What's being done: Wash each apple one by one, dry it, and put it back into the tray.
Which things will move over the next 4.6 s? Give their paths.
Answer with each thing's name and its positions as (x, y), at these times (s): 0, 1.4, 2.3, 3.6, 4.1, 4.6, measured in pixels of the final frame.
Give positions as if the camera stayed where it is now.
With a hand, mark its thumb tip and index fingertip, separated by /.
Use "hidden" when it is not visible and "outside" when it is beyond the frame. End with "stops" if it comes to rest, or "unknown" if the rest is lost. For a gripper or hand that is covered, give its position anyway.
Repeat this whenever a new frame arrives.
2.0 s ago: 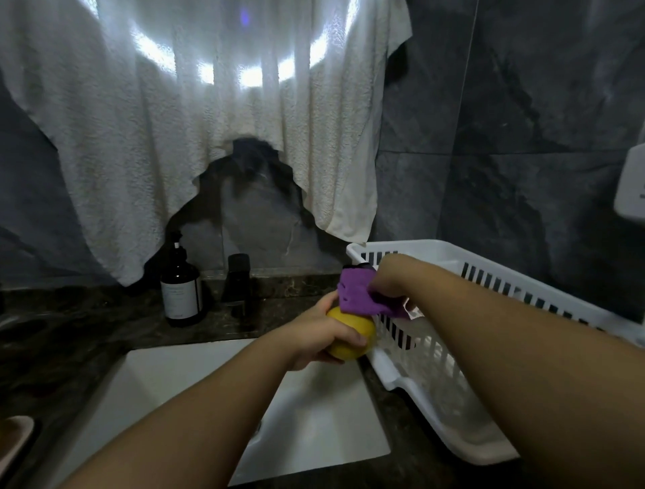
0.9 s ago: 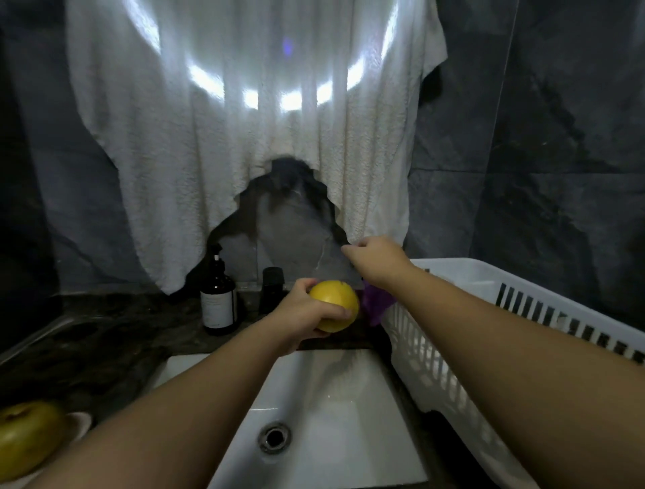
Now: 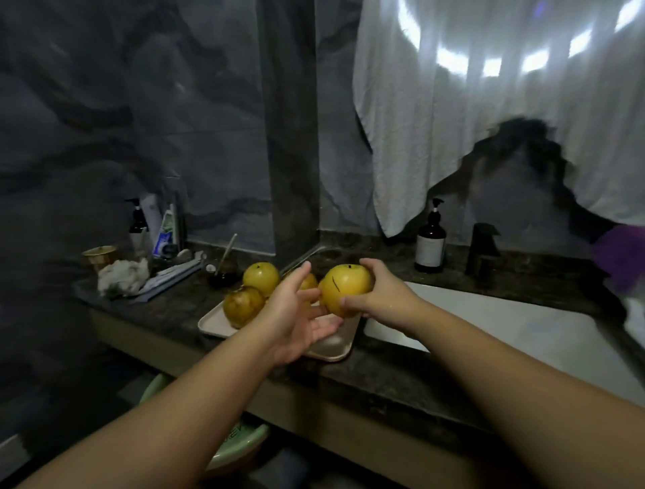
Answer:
large yellow apple: (346, 289) (325, 315) (327, 317) (327, 317) (328, 317) (350, 310)
pink tray with apples: (282, 325) (282, 325) (282, 325) (285, 308) (284, 307) (303, 301)
brown blotchy apple: (244, 307) (246, 301) (243, 306) (243, 306) (244, 305) (261, 302)
left hand: (315, 266)/(331, 294) (262, 318)/(238, 272) (272, 250)/(262, 248) (261, 249)/(266, 288) (254, 245)/(272, 278) (263, 238)/(280, 275)
right hand: (337, 303)/(358, 259) (308, 333)/(336, 287) (341, 277)/(352, 276) (341, 308)/(347, 318) (354, 316)/(355, 315) (365, 311)/(369, 310)

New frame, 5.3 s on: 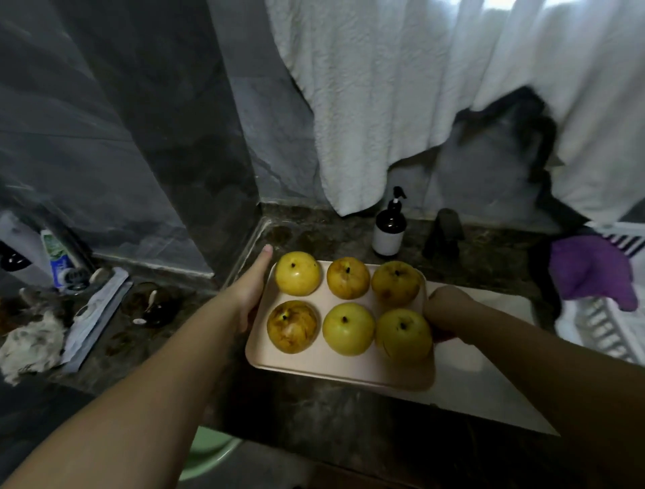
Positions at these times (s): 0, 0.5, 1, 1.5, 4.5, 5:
large yellow apple: (403, 336) (561, 334) outside outside hidden outside
pink tray with apples: (343, 323) (483, 304) (630, 323) outside hidden outside
brown blotchy apple: (293, 327) (423, 291) (566, 289) outside hidden outside
left hand: (271, 243)/(288, 279) (416, 201)/(435, 237) (582, 197)/(572, 262) outside unknown
right hand: (416, 310)/(421, 314) (578, 318)/(587, 330) outside outside unknown

